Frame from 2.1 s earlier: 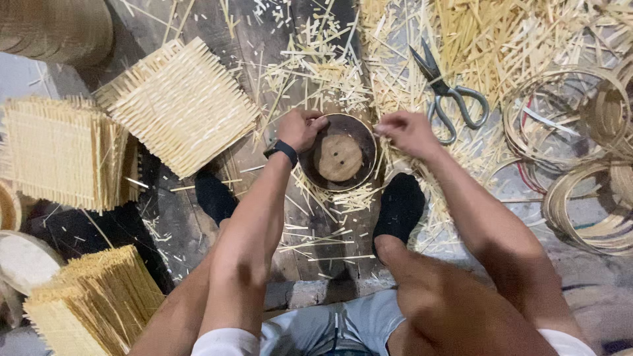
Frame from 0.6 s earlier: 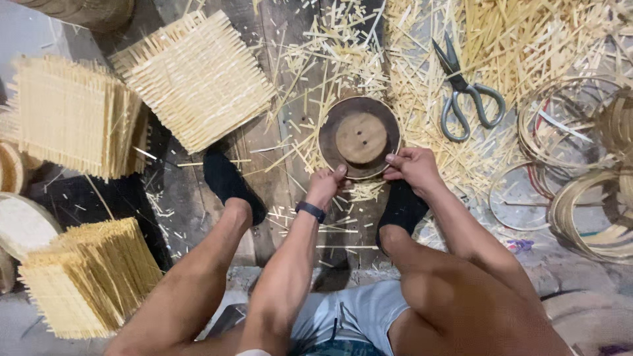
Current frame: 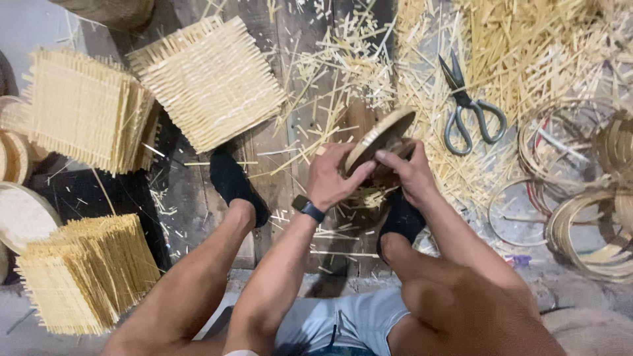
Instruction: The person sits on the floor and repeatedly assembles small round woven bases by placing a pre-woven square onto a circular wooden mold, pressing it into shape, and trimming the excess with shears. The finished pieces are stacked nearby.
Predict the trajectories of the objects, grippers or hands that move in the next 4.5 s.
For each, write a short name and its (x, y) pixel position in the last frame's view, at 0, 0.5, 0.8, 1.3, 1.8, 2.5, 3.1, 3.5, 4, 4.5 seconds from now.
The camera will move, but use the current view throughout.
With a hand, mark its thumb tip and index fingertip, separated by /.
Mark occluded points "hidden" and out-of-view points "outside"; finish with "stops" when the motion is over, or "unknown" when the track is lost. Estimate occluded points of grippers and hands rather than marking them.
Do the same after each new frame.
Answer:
dark round wooden mold: (382, 144) (391, 139) (379, 145) (421, 151) (372, 144) (353, 138) hidden hidden hidden hidden
small round woven bamboo tray: (378, 138) (386, 131) (370, 133) (300, 33) hidden hidden hidden hidden hidden hidden
woven bamboo mat piece: (213, 85) (213, 85) (213, 85) (213, 85) (213, 85) (211, 79) (350, 131) (349, 133) (349, 129) (366, 131)
left hand: (367, 164)/(356, 143) (376, 135)/(371, 126) (353, 126)/(356, 125) (293, 100)/(307, 107) (342, 142)/(337, 139) (237, 122)/(229, 109) (338, 184)/(346, 169) (317, 143)/(309, 141) (312, 144)/(302, 139) (285, 138)/(270, 132)
right hand: (383, 154)/(399, 142) (382, 157)/(400, 141) (383, 159)/(398, 143) (436, 162)/(427, 150) (417, 139)/(388, 140) (381, 154)/(379, 165) (395, 136)/(397, 139) (387, 142)/(396, 144) (400, 132)/(414, 126) outside

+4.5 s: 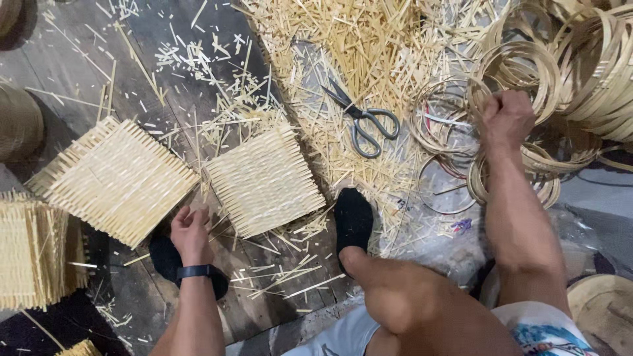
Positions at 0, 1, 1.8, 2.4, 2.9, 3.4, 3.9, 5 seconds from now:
thin bamboo hoop: (514, 84) (306, 161) (296, 153) (285, 200) (279, 217) (225, 205) (280, 266) (255, 202)
left hand: (204, 209)/(188, 209) (233, 180)/(265, 183) (224, 189)/(248, 201) (222, 196)/(251, 199) (200, 191)/(213, 219) (181, 193)/(206, 188) (177, 189)/(244, 202) (165, 175)/(180, 199)
right hand: (493, 99)/(494, 100) (348, 67)/(356, 106) (357, 94)/(351, 125) (286, 139)/(290, 140) (283, 149)/(299, 173) (245, 220)/(246, 180) (232, 250)/(227, 237) (285, 146)/(301, 176)

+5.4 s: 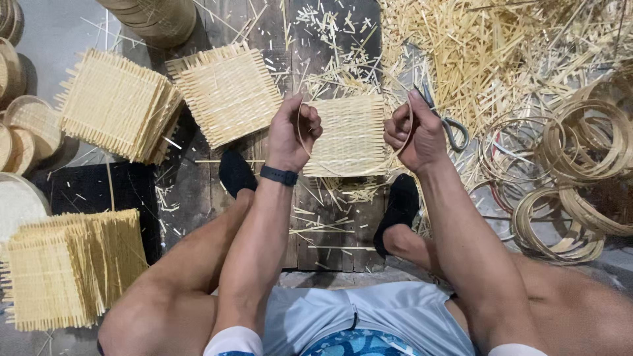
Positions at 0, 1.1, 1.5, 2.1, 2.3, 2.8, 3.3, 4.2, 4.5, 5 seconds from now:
woven bamboo mat piece: (344, 136) (344, 136) (344, 136) (344, 136) (344, 136) (345, 134) (341, 144) (342, 142) (342, 143) (335, 154)
thin bamboo hoop: (355, 125) (339, 143) (338, 144) (339, 142) (339, 144) (345, 138) (341, 148) (341, 145) (340, 147) (335, 155)
left hand: (296, 96)/(299, 115) (306, 146)/(301, 144) (306, 149)/(300, 143) (306, 149)/(300, 144) (308, 149)/(302, 145) (338, 108)/(337, 106) (338, 114)/(336, 111) (333, 113)/(333, 111) (331, 115)/(332, 115) (329, 125)/(328, 124)
right hand: (416, 92)/(405, 119) (373, 135)/(375, 130) (371, 132)/(374, 130) (372, 134)/(375, 133) (371, 133)/(375, 131) (325, 176)/(324, 144) (335, 186)/(343, 188) (320, 179)/(323, 153) (327, 166)/(330, 144) (352, 114)/(347, 123)

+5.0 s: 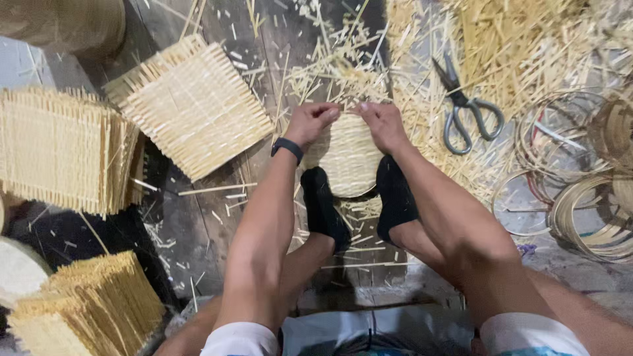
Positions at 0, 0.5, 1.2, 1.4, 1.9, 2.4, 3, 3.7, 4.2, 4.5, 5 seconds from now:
dark round wooden mold: hidden hidden hidden (369, 129) (358, 162) (364, 152) (361, 152) stops
woven bamboo mat piece: (347, 153) (344, 155) (355, 140) (375, 120) (358, 160) (364, 149) (362, 150) stops
thin bamboo hoop: (347, 154) (344, 157) (355, 140) (373, 122) hidden hidden hidden hidden hidden hidden hidden
large metal shears: (462, 103) (462, 103) (462, 103) (462, 103) (462, 103) (462, 103) (462, 106) (429, 154) (418, 133) (426, 133) (420, 133)
left hand: (336, 115)/(335, 111) (307, 145)/(305, 140) (325, 136)/(319, 123) (351, 142)/(346, 128) (314, 191)/(313, 185) (297, 168)/(294, 165) (378, 176)/(357, 133) (384, 167)/(345, 132) (384, 174)/(353, 133) (377, 180)/(362, 133) (382, 169)/(345, 128)
right hand: (364, 105)/(358, 113) (310, 130)/(325, 120) (512, 130)/(524, 119) (572, 145)/(579, 133) (343, 193)/(337, 142) (343, 177)/(341, 140) (447, 143)/(477, 123) (423, 168)/(446, 155) (417, 148)/(446, 135) (435, 145)/(454, 143) (422, 149)/(449, 142)

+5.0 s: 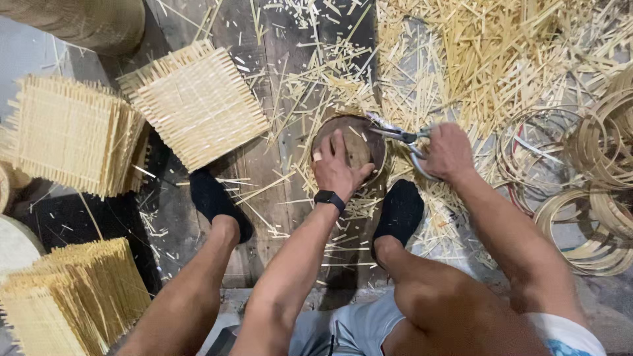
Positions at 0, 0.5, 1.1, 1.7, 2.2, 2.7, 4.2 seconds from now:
dark round wooden mold: (349, 149) (353, 153) (349, 158) (344, 154) (346, 157) (346, 159) (342, 161)
woven bamboo mat piece: (349, 148) (353, 152) (349, 158) (344, 154) (346, 157) (346, 159) (342, 161)
large metal shears: (409, 138) (405, 137) (401, 139) (407, 138) (405, 138) (396, 144) (393, 140)
left hand: (370, 167)/(337, 128) (363, 181)/(355, 132) (350, 192)/(364, 139) (365, 173)/(333, 132) (353, 184)/(354, 134) (368, 175)/(341, 135) (357, 186)/(355, 140)
right hand: (410, 152)/(436, 146) (409, 149)/(431, 144) (415, 145)/(432, 145) (418, 146)/(438, 143) (415, 146)/(435, 142) (404, 159)/(423, 145) (407, 148)/(424, 143)

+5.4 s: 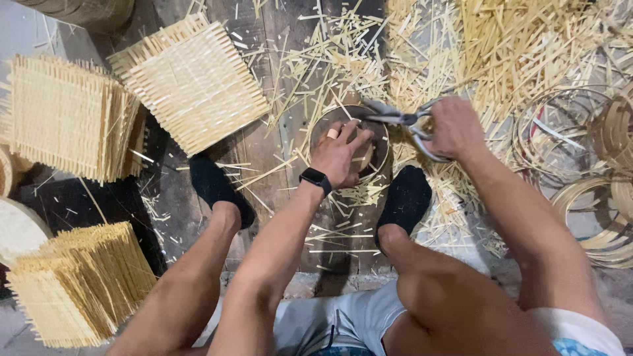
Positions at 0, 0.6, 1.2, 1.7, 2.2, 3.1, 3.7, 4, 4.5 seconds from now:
dark round wooden mold: (349, 143) (352, 145) (360, 155) (361, 150) (364, 133) (384, 130) (376, 143) (407, 155) (392, 141)
woven bamboo mat piece: (349, 143) (354, 144) (363, 152) (360, 150) (361, 137) (378, 138) (375, 139) (342, 151) outside
thin bamboo hoop: hidden (354, 144) (363, 152) (360, 150) (361, 138) (379, 138) (376, 141) (342, 151) outside
large metal shears: (409, 120) (459, 99) (469, 93) stops
left hand: (353, 176)/(370, 134) (342, 116)/(334, 107) (352, 118)/(349, 114) (326, 149)/(318, 152) (352, 165)/(357, 172) (359, 155)/(347, 142) (343, 122)/(344, 114) (314, 147)/(310, 143) (359, 131)/(360, 140)
right hand: (413, 133)/(441, 128) (424, 131)/(439, 119) (391, 136)/(394, 137) (394, 143)/(397, 147) (390, 150)/(389, 157) (371, 149)/(402, 116) (395, 144)/(382, 149) (432, 156)/(417, 150) (420, 150)/(396, 138)

